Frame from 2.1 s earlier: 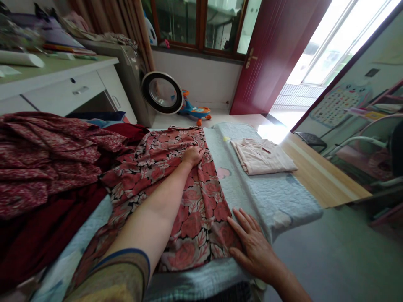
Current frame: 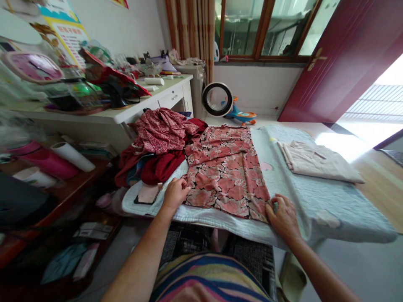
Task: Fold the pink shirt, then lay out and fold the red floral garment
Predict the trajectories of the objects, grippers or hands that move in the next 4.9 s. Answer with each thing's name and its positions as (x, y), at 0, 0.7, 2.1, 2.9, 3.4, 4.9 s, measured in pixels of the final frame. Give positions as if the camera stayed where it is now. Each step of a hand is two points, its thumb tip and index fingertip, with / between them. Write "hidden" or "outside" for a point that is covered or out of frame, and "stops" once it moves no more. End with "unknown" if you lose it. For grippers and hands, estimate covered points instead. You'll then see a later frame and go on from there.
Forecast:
left hand: (188, 187)/(185, 188) (182, 185)/(177, 189) (219, 213)/(223, 210) (223, 215)/(225, 215) (222, 208)/(225, 211) (223, 212)/(225, 212)
right hand: (268, 204)/(270, 203) (268, 205)/(270, 205) (253, 214)/(251, 215) (237, 216)/(235, 214) (238, 210)/(236, 213) (237, 214)/(236, 216)

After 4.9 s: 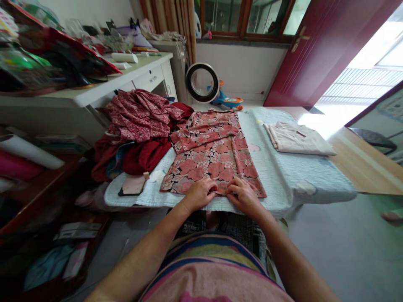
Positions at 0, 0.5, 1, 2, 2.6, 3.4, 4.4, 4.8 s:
red floral garment: (211, 152) (212, 151) (212, 153) (210, 157) (212, 156) (216, 155) stops
left hand: (215, 193)/(216, 193) (197, 188)/(195, 187) (172, 180)/(169, 183) (180, 136)/(178, 133) (193, 124)/(189, 125) (218, 107)/(214, 106) (217, 144)/(213, 137) (225, 142)/(224, 139)
right hand: (228, 193)/(227, 195) (232, 197)/(231, 198) (250, 189)/(246, 189) (236, 145)/(235, 142) (234, 138)/(232, 136) (229, 138)/(228, 134) (245, 152)/(245, 145) (249, 152)/(247, 150)

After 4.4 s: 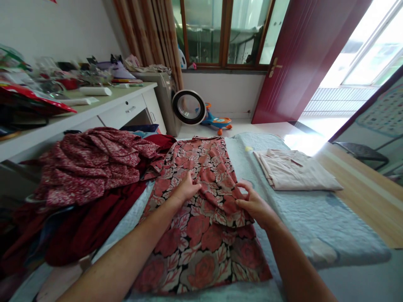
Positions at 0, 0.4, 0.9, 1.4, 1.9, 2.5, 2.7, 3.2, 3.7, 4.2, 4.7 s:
red floral garment: (200, 206) (201, 209) (198, 215) (193, 205) (195, 203) (195, 203) (194, 203) (200, 194) (202, 196) (206, 193) (209, 190)
left hand: (200, 185)/(196, 174) (210, 183)/(208, 178) (215, 196)/(214, 186) (222, 219)/(220, 201) (217, 227)/(220, 211) (217, 231)/(220, 215) (211, 228)/(216, 214) (213, 219)/(217, 208) (214, 171)/(217, 172) (222, 145)/(225, 142) (221, 146)/(223, 144)
right hand: (234, 203)/(234, 187) (238, 204)/(237, 197) (240, 211)/(240, 203) (244, 221)/(242, 213) (250, 227)/(245, 221) (251, 228)/(247, 226) (249, 224)/(245, 222) (238, 208)/(235, 209) (225, 165)/(228, 166) (229, 166)/(228, 168) (229, 167)/(228, 168)

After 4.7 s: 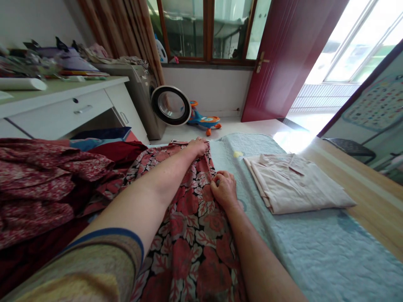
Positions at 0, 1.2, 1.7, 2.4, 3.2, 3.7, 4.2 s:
red floral garment: (189, 214) (190, 214) (187, 214) (185, 216) (179, 226) (176, 239) (171, 240)
left hand: (205, 153)/(207, 150) (212, 150)/(214, 148) (209, 163)/(207, 156) (209, 162)/(209, 163) (212, 182)/(209, 175) (211, 200)/(207, 180) (200, 242)/(199, 214)
right hand: (214, 182)/(213, 184) (215, 181)/(213, 173) (214, 180)/(212, 178) (219, 182)/(215, 175) (224, 180)/(218, 172) (213, 182)/(206, 175) (213, 184)/(207, 178)

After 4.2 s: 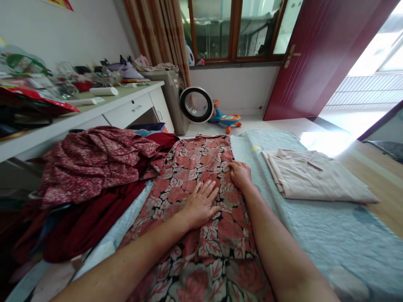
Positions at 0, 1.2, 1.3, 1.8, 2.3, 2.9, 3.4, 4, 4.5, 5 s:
red floral garment: (198, 206) (188, 206) (189, 208) (189, 213) (184, 212) (183, 213) (182, 214) (190, 214) (188, 212) (194, 213)
left hand: (221, 208)/(220, 190) (233, 291)/(240, 255) (233, 298)/(239, 258) outside/(234, 269) outside/(224, 293) (157, 263)/(167, 249) (139, 233)/(147, 223) (158, 181)/(159, 173) (163, 173)/(164, 156) (182, 199)/(192, 188)
right hand: (232, 171)/(227, 165) (229, 197)/(226, 186) (231, 206)/(227, 193) (251, 245)/(246, 225) (236, 268)/(233, 240) (220, 263)/(220, 236) (226, 277)/(218, 256) (199, 194)/(196, 193) (201, 188)/(198, 188) (206, 179)/(208, 171)

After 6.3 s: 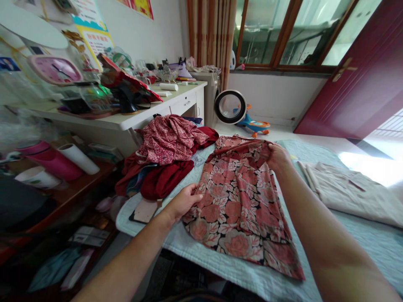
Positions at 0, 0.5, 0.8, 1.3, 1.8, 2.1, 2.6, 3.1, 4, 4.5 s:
red floral garment: (239, 201) (248, 201) (251, 200) (249, 199) (246, 197) (243, 195) (245, 190) (244, 194) (244, 188) (245, 186)
left hand: (204, 197)/(206, 190) (228, 217)/(229, 198) (235, 226)/(238, 205) (230, 205)/(234, 201) (227, 157)/(224, 155) (226, 159)/(225, 157) (233, 162)/(233, 157) (233, 162)/(231, 154) (235, 155)/(232, 148) (233, 147)/(235, 145)

